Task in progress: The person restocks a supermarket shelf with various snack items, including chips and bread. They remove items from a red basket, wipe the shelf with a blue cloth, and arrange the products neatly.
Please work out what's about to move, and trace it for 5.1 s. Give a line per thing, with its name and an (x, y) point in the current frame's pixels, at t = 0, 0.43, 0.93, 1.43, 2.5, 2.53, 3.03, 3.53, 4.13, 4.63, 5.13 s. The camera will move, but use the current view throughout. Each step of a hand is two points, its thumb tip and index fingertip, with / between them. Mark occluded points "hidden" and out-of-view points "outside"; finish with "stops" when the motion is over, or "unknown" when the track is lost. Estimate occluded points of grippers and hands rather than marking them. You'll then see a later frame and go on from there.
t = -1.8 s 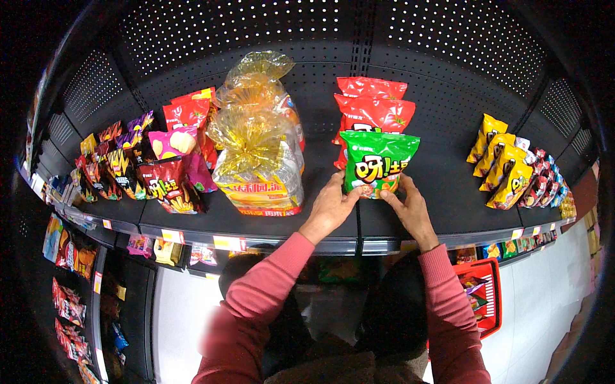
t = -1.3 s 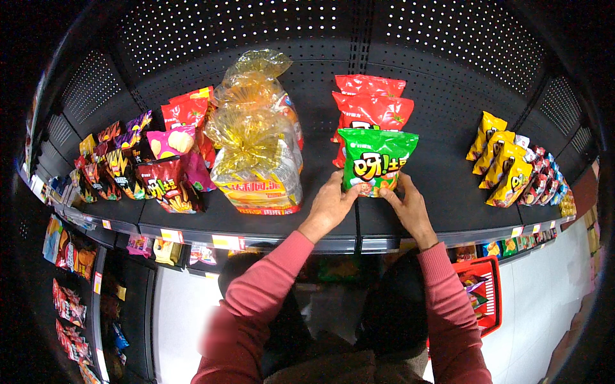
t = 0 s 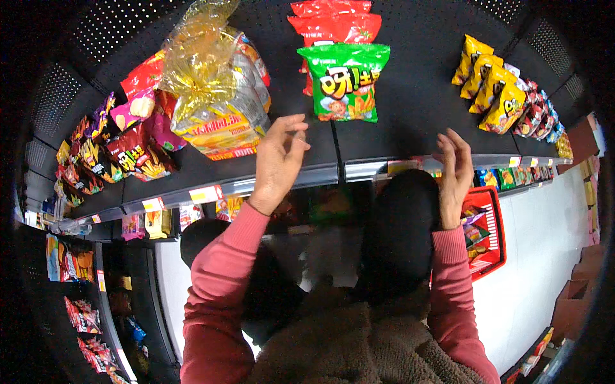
red shopping basket: (479, 233) (479, 233) (479, 233) (482, 247) (484, 245) (484, 244) (491, 240) (504, 232) stops
blue cloth: hidden (432, 200) (432, 200) (432, 200) (432, 200) (432, 200) (432, 200) (432, 200) (500, 186) (465, 179) (381, 203)
left hand: (302, 134)/(302, 118) (355, 229)/(353, 230) (364, 251)/(358, 256) (360, 251)/(355, 258) (361, 254)/(355, 261) (361, 254)/(355, 261) (381, 270)/(372, 270) (386, 277)/(382, 274) (401, 269)/(398, 268) (346, 221)/(349, 222) (325, 199)/(311, 194)
right hand: (447, 146)/(447, 133) (429, 243)/(424, 235) (407, 245)/(402, 237) (427, 250)/(439, 242) (442, 244)/(449, 240) (445, 244)/(453, 240) (459, 232)/(465, 234) (470, 204)/(460, 211) (501, 190)/(496, 178) (487, 162)/(466, 150) (374, 192)/(374, 194)

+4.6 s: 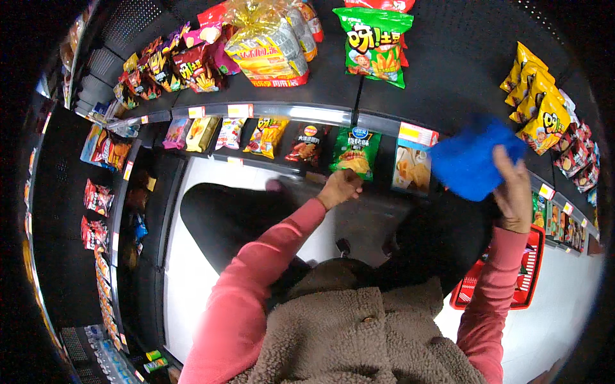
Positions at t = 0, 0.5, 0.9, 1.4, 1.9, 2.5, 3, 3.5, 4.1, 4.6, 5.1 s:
blue cloth: (474, 158) (391, 168) (381, 173) (385, 181) (380, 164) (372, 170) hidden hidden (358, 169) (343, 160) (340, 160)
green Copico barbecue chip bag: (355, 153) (358, 160) (363, 175) (362, 177) (331, 158) (279, 169) (282, 163) (280, 162) (281, 166) (289, 169) (327, 185)
left hand: (358, 181)/(361, 184) (352, 161)/(342, 154) (351, 164)/(340, 156) (355, 164)/(359, 164) (316, 147)/(325, 151) (258, 179)/(273, 179) (264, 178)/(278, 180) (265, 177)/(278, 177) (264, 178)/(279, 176) (275, 176)/(291, 174) (319, 190)/(329, 190)
right hand: (501, 149)/(487, 137) (392, 162)/(394, 167) (387, 171)/(402, 168) (386, 174)/(393, 175) (383, 153)/(386, 153) (365, 184)/(365, 168) (387, 159)/(391, 146) (351, 168)/(353, 152) (353, 190)/(350, 178) (348, 174)/(349, 167) (339, 168)/(337, 151)

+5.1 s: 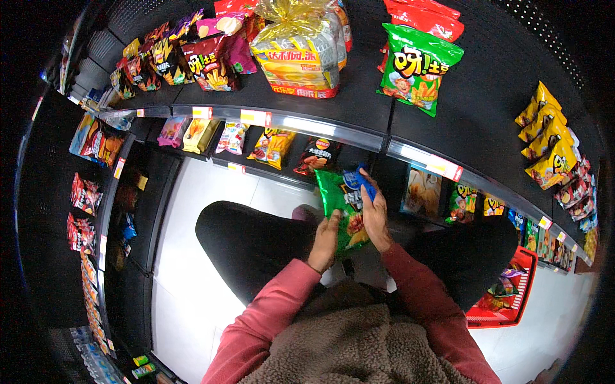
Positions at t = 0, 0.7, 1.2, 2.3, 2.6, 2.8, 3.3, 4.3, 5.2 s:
blue cloth: (360, 183) (413, 233) (410, 237) (412, 240) (406, 228) (401, 232) (392, 243) (379, 250) (403, 261)
green Copico barbecue chip bag: (344, 207) (336, 197) (362, 213) (376, 203) (364, 181) (364, 181) (366, 184) (365, 183) (370, 168)
left hand: (334, 211)/(343, 210) (315, 202)/(324, 202) (329, 201)/(349, 206) (367, 215)/(367, 209) (358, 190)/(351, 184) (355, 185)/(354, 177) (363, 175)/(356, 166) (373, 198)/(376, 168) (388, 198)/(384, 184)
right hand: (358, 190)/(357, 173) (403, 211)/(403, 211) (397, 217)/(397, 224) (404, 224)/(414, 221) (401, 229)/(410, 225) (397, 233)/(405, 228) (387, 245)/(396, 240) (381, 254)/(385, 245) (405, 252)/(413, 248)

